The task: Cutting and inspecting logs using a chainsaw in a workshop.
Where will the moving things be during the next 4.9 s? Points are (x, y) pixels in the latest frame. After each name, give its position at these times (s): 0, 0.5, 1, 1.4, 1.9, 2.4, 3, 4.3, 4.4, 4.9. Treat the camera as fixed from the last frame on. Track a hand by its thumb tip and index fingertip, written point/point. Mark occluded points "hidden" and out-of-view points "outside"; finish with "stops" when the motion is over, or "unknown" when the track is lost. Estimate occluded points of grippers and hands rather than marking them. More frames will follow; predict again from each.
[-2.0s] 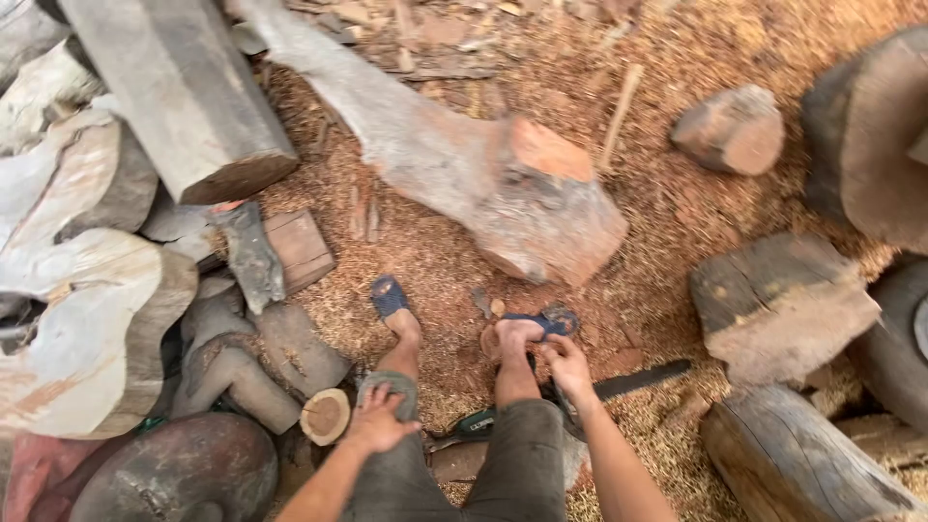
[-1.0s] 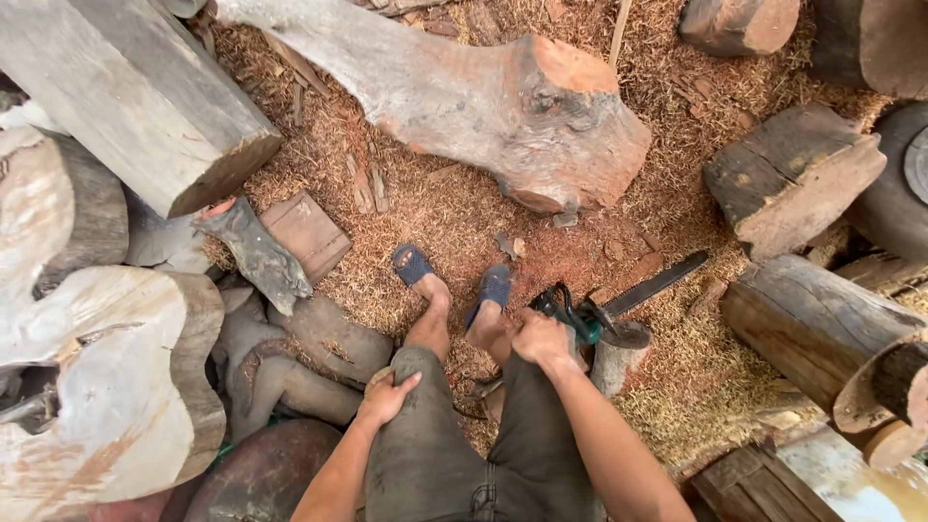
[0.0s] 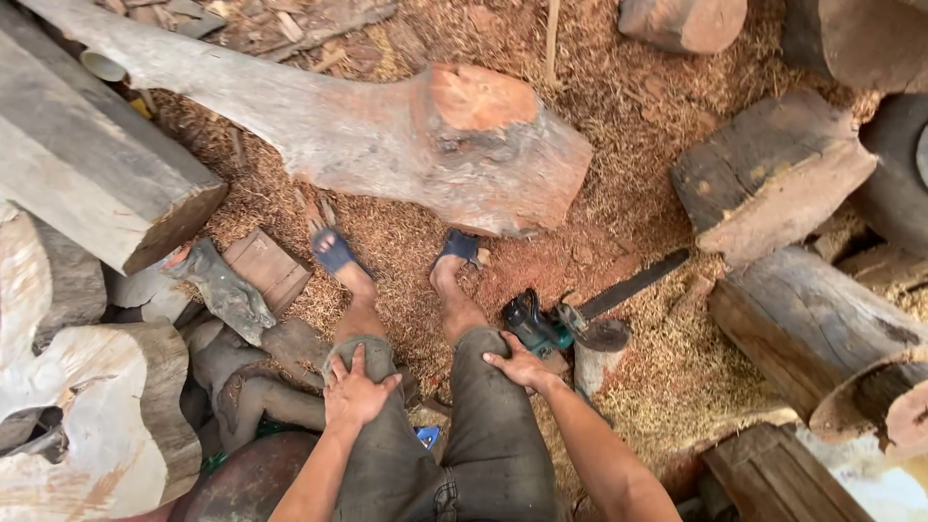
left hand: (400, 375)/(354, 341) (348, 341)/(332, 308) (238, 296)/(237, 239) (287, 329)/(278, 279) (396, 435)/(377, 394) (395, 449)/(372, 409) (330, 449)/(318, 430) (129, 291)/(169, 292) (149, 243)/(184, 258) (207, 98)/(223, 122)
right hand: (482, 357)/(504, 330) (498, 332)/(508, 314) (432, 436)/(448, 426) (432, 435)/(441, 419) (562, 464)/(567, 445) (542, 447)/(540, 433) (618, 411)/(630, 389) outside outside (221, 83)/(254, 54)

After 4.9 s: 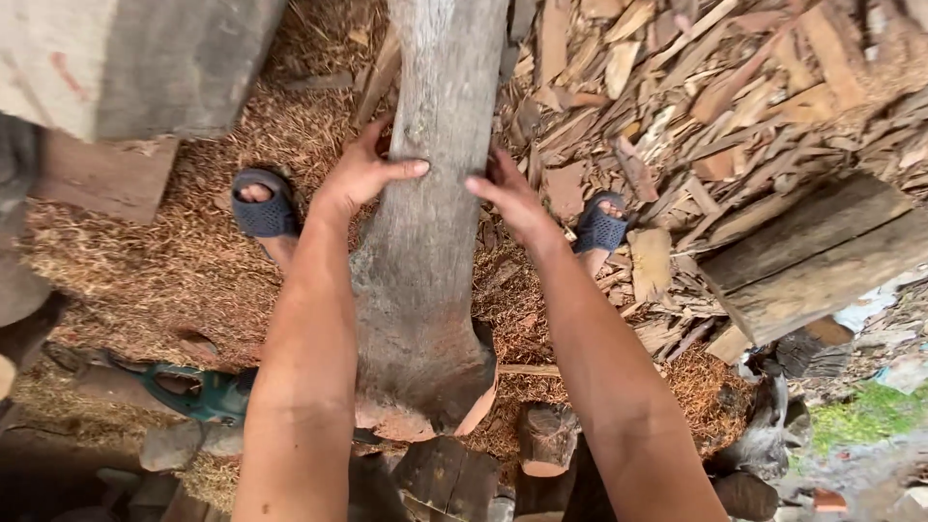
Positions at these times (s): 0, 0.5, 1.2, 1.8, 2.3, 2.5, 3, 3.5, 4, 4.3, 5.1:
left hand: (437, 169)/(389, 107) (430, 138)/(399, 95) (452, 120)/(427, 74) (470, 95)/(424, 39) (460, 99)/(417, 59) (458, 102)/(424, 58) (377, 104)/(387, 91) (186, 349)/(199, 353) outside outside/(88, 481) outside/(136, 474)
right hand: (462, 182)/(494, 144) (467, 158)/(495, 129) (463, 120)/(510, 92) (464, 85)/(512, 73) (465, 96)/(514, 72) (464, 97)/(513, 71) (533, 109)/(528, 105) (657, 418)/(663, 419) (478, 516)/(467, 502) outside (228, 503)/(217, 483)

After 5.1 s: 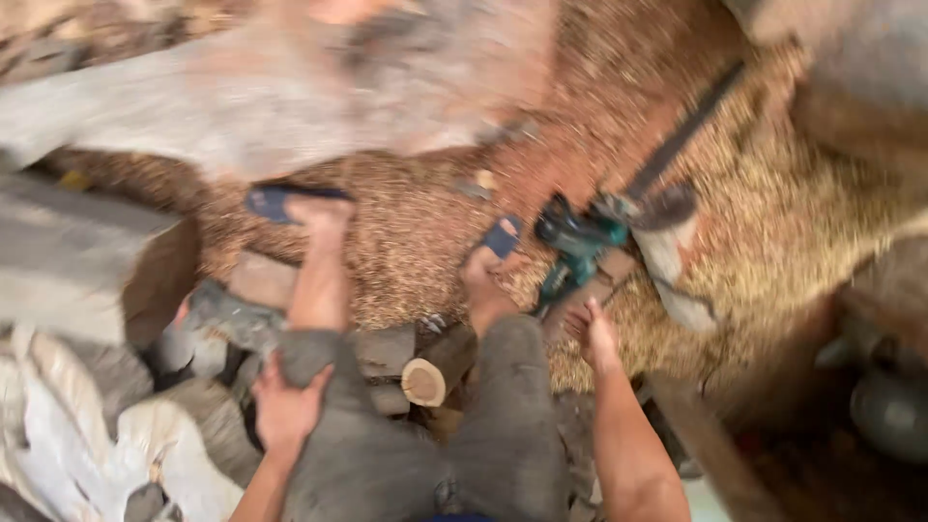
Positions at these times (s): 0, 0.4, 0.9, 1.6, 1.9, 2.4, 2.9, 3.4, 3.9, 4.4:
teal electric chainsaw: (592, 236) (592, 236) (561, 262) (304, 265) (177, 260) (132, 276) (112, 241) outside outside outside
left hand: (330, 369)/(268, 349) (317, 405)/(270, 370) (362, 395)/(307, 369) (202, 369)/(239, 334) (44, 357)/(111, 336) outside/(10, 354) outside outside outside outside
right hand: (592, 300)/(584, 301) (583, 253)/(566, 253) (575, 271)/(569, 271) (239, 414)/(257, 368) (97, 439)/(107, 390) outside unknown

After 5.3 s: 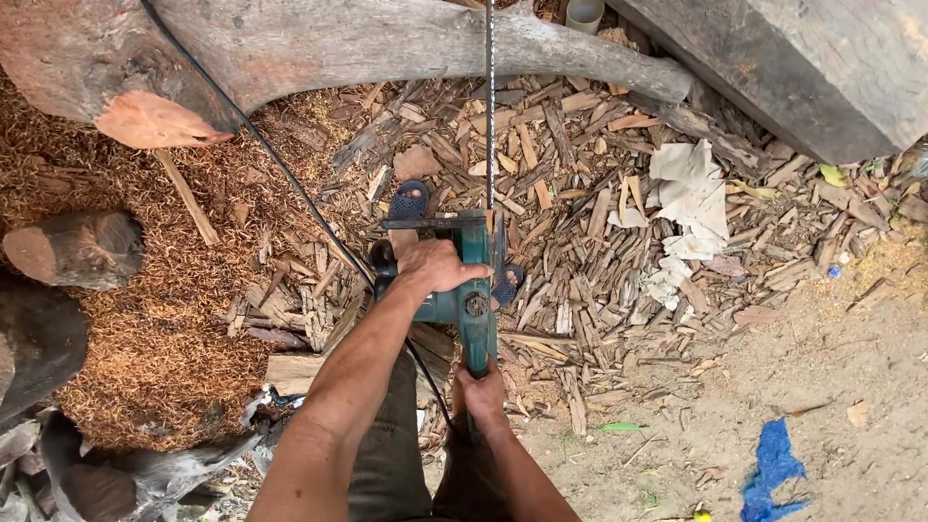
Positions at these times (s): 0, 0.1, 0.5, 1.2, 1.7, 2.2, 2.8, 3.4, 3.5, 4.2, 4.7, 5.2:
teal electric chainsaw: (471, 273) (473, 272) (474, 275) (475, 278) (474, 277) (471, 286) (471, 305) (473, 308) (473, 300) (468, 287) (468, 299) (466, 308)
left hand: (490, 278)/(449, 283) (492, 277)/(451, 284) (492, 281)/(448, 286) (492, 284)/(450, 288) (495, 277)/(452, 280) (493, 282)/(450, 292) (491, 298)/(451, 304) (494, 299)/(453, 310) (492, 288)/(455, 306) (490, 271)/(454, 277) (491, 283)/(456, 292) (489, 292)/(451, 297)
right hand: (456, 367)/(474, 355) (457, 368)/(476, 354) (458, 371)/(473, 358) (458, 374)/(471, 361) (462, 378)/(471, 360) (458, 387)/(471, 371) (461, 405)/(474, 386) (463, 408)/(470, 393) (462, 401)/(470, 386) (459, 392)/(477, 370) (458, 405)/(466, 385) (454, 414)/(459, 395)

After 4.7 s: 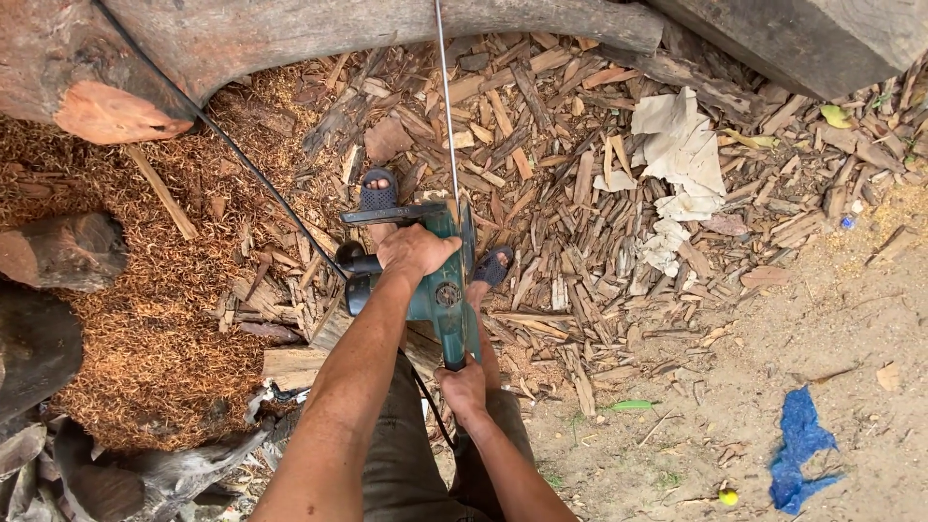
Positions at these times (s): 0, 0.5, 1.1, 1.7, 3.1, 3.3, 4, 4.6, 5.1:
teal electric chainsaw: (442, 264) (442, 274) (441, 272) (440, 239) (440, 246) (438, 255) stops
left hand: (460, 243)/(428, 256) (460, 253)/(424, 263) (460, 250)/(424, 261) (459, 213)/(423, 224) (457, 220)/(423, 231) (457, 230)/(423, 244) (457, 236)/(424, 249) stops
right hand: (441, 374)/(450, 355) (438, 383)/(443, 365) (439, 380)/(443, 363) (440, 351)/(453, 334) (441, 360)/(444, 345) (436, 370)/(443, 350) (438, 373)/(442, 360) (438, 374)/(443, 357) (435, 374)/(445, 351)

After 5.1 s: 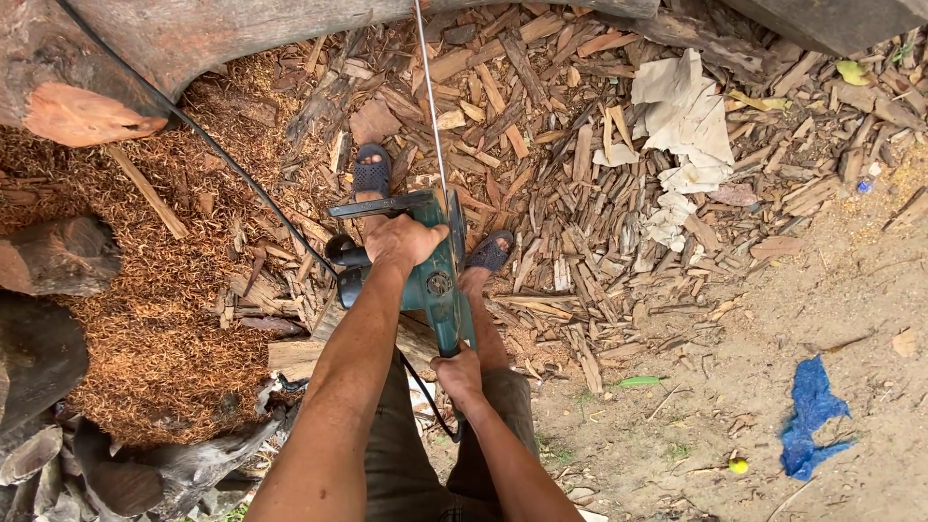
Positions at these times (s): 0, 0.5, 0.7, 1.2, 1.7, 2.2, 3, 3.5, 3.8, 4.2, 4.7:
teal electric chainsaw: (432, 252) (429, 238) (426, 219) (428, 222) (430, 231) (428, 237) (428, 256) (430, 261) (422, 228) (420, 211) (417, 232)
left hand: (448, 229)/(412, 239) (447, 216)/(416, 227) (443, 189)/(406, 202) (446, 196)/(404, 207) (444, 206)/(410, 221) (445, 213)/(408, 223) (446, 233)/(411, 250) (446, 239)/(414, 259) (441, 202)/(411, 223) (438, 187)/(408, 204) (434, 204)/(404, 226)
right hand: (435, 366)/(445, 342) (436, 353)/(443, 339) (433, 335)/(445, 318) (434, 342)/(450, 318) (434, 346)/(446, 325) (431, 350)/(438, 337) (430, 368)/(438, 353) (433, 375)/(440, 357) (430, 347)/(445, 324) (423, 330)/(439, 314) (416, 342)/(424, 332)

